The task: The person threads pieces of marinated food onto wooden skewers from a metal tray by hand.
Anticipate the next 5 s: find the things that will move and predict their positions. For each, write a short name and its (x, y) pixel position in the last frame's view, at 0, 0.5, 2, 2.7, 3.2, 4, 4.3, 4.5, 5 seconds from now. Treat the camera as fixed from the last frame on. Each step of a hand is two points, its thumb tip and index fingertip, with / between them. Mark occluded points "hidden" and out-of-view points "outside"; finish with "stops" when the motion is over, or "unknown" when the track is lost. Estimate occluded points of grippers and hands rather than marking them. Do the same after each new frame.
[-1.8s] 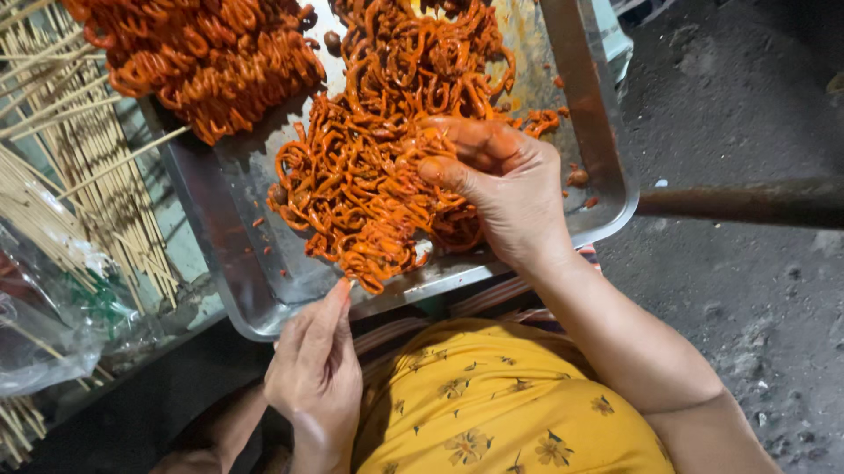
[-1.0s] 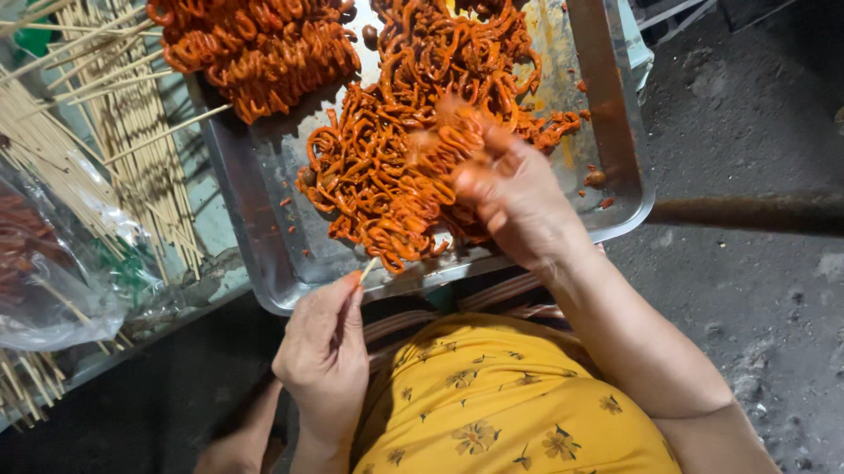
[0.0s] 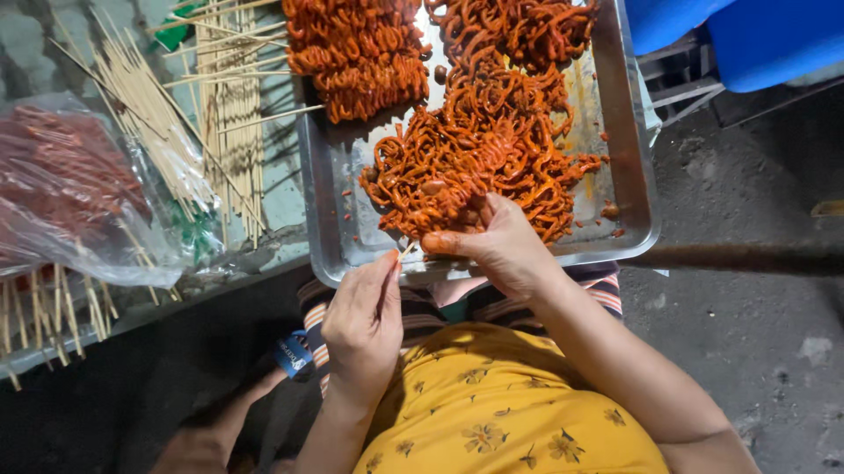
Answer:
skewer loaded with orange intestines: (455, 188) (418, 189) outside stops
left hand: (395, 269)/(390, 256) (368, 271)/(377, 257) (294, 161)/(294, 109) (385, 306)/(357, 280) (338, 294)/(334, 284) (249, 158)/(244, 153) (244, 160)/(235, 164) (238, 168)/(226, 173) (206, 155)/(206, 153)
right hand: (433, 241)/(428, 193) (525, 211)/(534, 187) (542, 211)/(550, 195) (546, 192)/(551, 179) (560, 193)/(563, 178) (544, 179)/(546, 162) (546, 190)/(550, 174) (544, 204)/(552, 187) (558, 224)/(569, 207)

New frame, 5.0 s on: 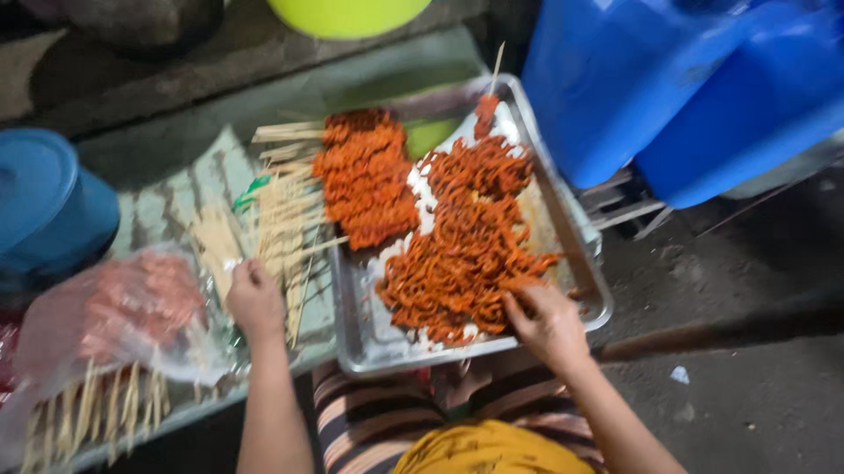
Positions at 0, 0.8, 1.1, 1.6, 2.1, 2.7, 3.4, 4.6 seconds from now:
wooden skewer: hidden (263, 328) (351, 385) (362, 378) (372, 367) (375, 365) (373, 376) (318, 363)
left hand: (254, 261)/(254, 261) (249, 292)/(252, 283) (355, 406)/(351, 393) (367, 386)/(367, 369) (366, 369)/(364, 351) (368, 370)/(368, 349) (378, 368)/(372, 339) (322, 376)/(319, 351)
right hand: (502, 294)/(508, 282) (514, 307)/(517, 289) (511, 306)/(517, 290) (500, 298)/(502, 284) (479, 308)/(496, 311) (488, 308)/(502, 309) (504, 284)/(500, 265) (389, 367)/(379, 353)

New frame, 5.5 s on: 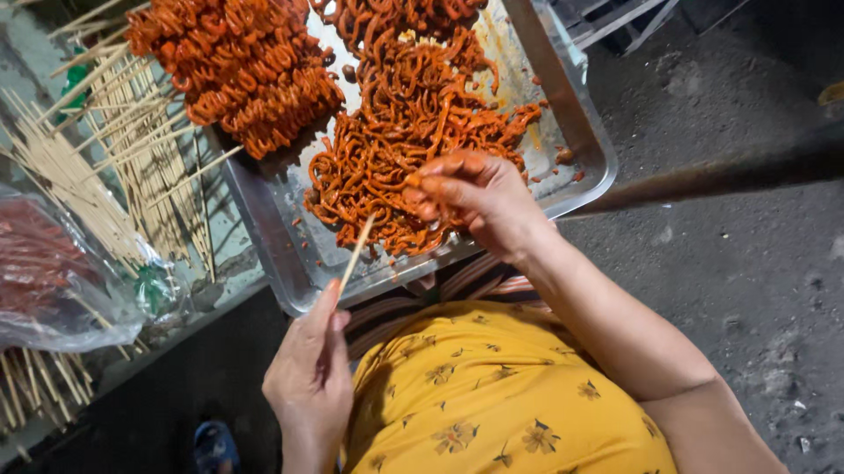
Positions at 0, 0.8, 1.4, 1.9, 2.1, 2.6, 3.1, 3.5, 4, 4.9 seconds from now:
wooden skewer: (338, 292) (363, 277) (361, 291) (359, 270) (365, 262) (361, 264) (368, 275) (364, 274) (354, 267) (361, 280)
orange marinated intestine strand: (437, 147) (443, 140) (445, 143) (439, 142) (440, 149) (438, 166) (433, 171) (430, 173) (421, 174) (422, 193)
left hand: (334, 322)/(328, 285) (362, 293)/(368, 251) (362, 311)/(368, 255) (363, 287)/(367, 245) (364, 277)/(359, 256) (353, 284)/(346, 267) (368, 279)/(364, 263) (365, 280)/(360, 264) (354, 278)/(348, 262) (362, 285)/(356, 269)
right hand: (436, 183)/(427, 174) (441, 188)/(434, 175) (441, 201)/(430, 183) (419, 206)/(408, 175) (417, 230)/(404, 175) (469, 175)/(467, 172) (453, 179)/(446, 167) (452, 182)/(447, 169) (442, 181)/(426, 172) (437, 200)/(436, 189)

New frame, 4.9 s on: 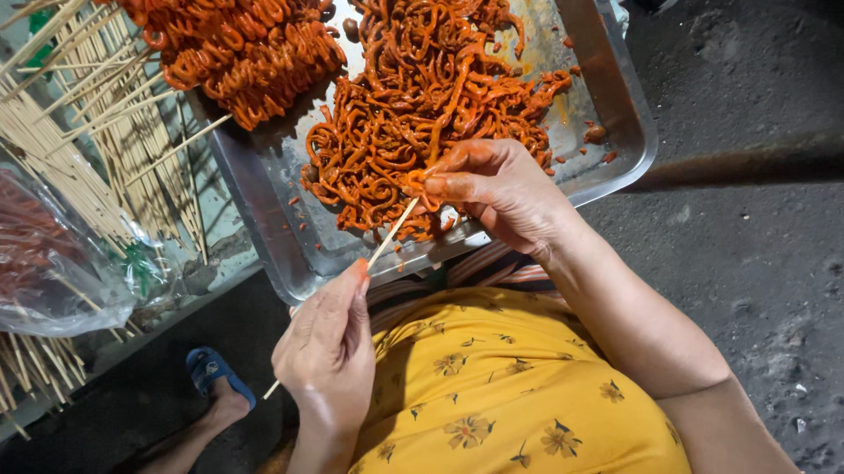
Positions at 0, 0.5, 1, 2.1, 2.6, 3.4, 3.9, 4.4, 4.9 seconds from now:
wooden skewer: (359, 275) (302, 271) (311, 274) (350, 275) (341, 280) (338, 285) (350, 275) (333, 266) (349, 272)
orange marinated intestine strand: (427, 178) (394, 188) (364, 207) (416, 196) (413, 202) (413, 203) (411, 201) (388, 194) (411, 192)
left hand: (360, 279)/(353, 264) (300, 287)/(282, 270) (308, 286)/(293, 271) (347, 285)/(341, 270) (340, 284)/(336, 266) (341, 290)/(337, 269) (350, 290)/(347, 269) (329, 281)/(317, 264) (345, 283)/(339, 264)
right hand: (443, 185)/(443, 173) (452, 190)/(449, 168) (425, 244)/(413, 191) (445, 166)/(435, 168) (440, 175)/(430, 160) (442, 178)/(426, 169) (438, 191)/(426, 179) (484, 190)/(478, 171) (455, 161)/(450, 149)

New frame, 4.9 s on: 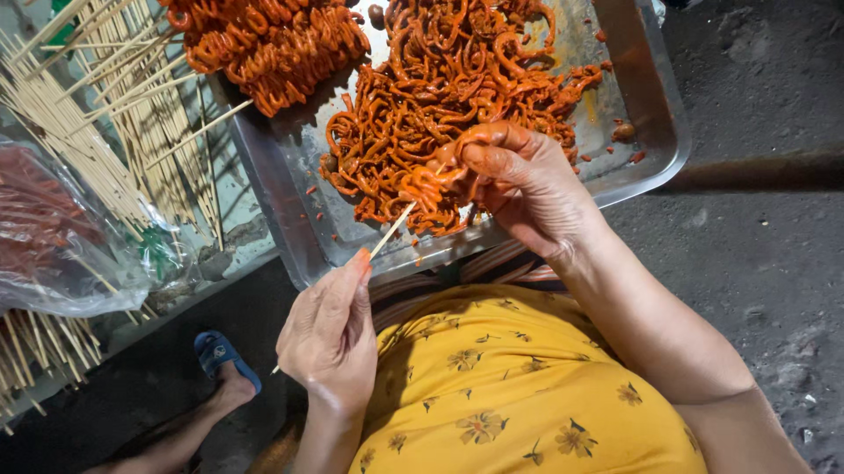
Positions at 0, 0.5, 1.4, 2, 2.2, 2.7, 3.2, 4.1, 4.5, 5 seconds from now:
wooden skewer: (364, 263) (365, 266) (358, 266) (366, 269) (371, 265) (382, 264) (376, 262) (373, 264) (368, 272) (364, 272)
orange marinated intestine strand: (430, 184) (435, 189) (429, 195) (434, 195) (436, 193) (425, 203) (413, 204) stops
left hand: (359, 274)/(354, 256) (361, 278)/(358, 258) (356, 275)/(352, 259) (366, 278)/(362, 260) (369, 273)/(364, 258) (381, 269)/(374, 254) (368, 275)/(362, 257) (366, 277)/(362, 258) (364, 284)/(359, 262) (363, 282)/(354, 262)
right hand: (476, 153)/(470, 141) (476, 169)/(468, 149) (466, 170)/(456, 160) (464, 183)/(459, 171) (460, 165)/(448, 158) (438, 192)/(428, 188) (460, 174)/(437, 218) (457, 159)/(450, 147) (459, 165)/(454, 148) (477, 157)/(444, 133)

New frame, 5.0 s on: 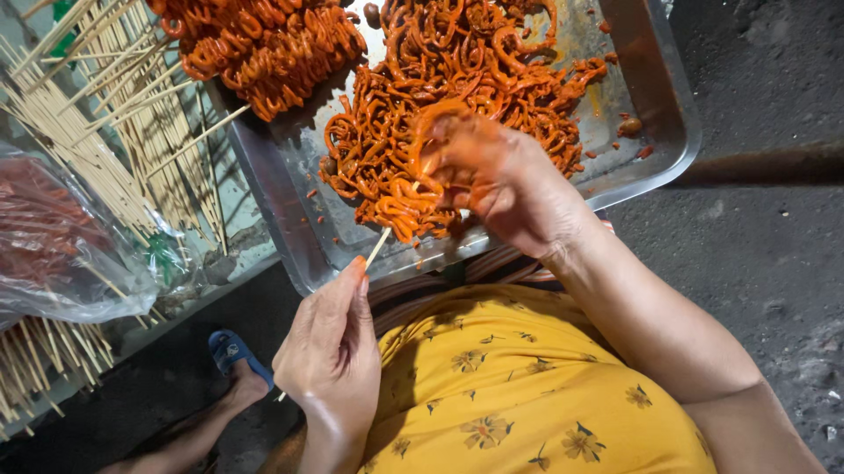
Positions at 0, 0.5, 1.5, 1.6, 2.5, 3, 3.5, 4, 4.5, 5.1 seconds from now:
wooden skewer: (361, 271) (365, 272) (362, 270) (361, 271) (370, 266) (369, 266) (366, 268) (374, 264) (387, 249) (427, 162)
orange marinated intestine strand: (409, 204) (414, 204) (413, 205) (413, 206) (412, 201) (413, 198) (413, 203) (418, 196) (430, 170) (406, 197)
left hand: (361, 281)/(351, 262) (364, 283)/(355, 266) (359, 282)/(350, 266) (359, 283)/(350, 266) (364, 278)/(357, 260) (362, 276)/(357, 260) (361, 279)/(353, 263) (370, 273)/(363, 256) (368, 291)/(361, 267) (398, 224)/(389, 218)
right hand: (473, 154)/(440, 130) (501, 125)/(471, 115) (461, 169)/(447, 151) (462, 171)/(451, 155) (461, 156)/(438, 168) (454, 163)/(440, 146) (458, 165)/(448, 155) (432, 189)/(408, 150) (451, 139)/(429, 125) (422, 179)/(404, 170)

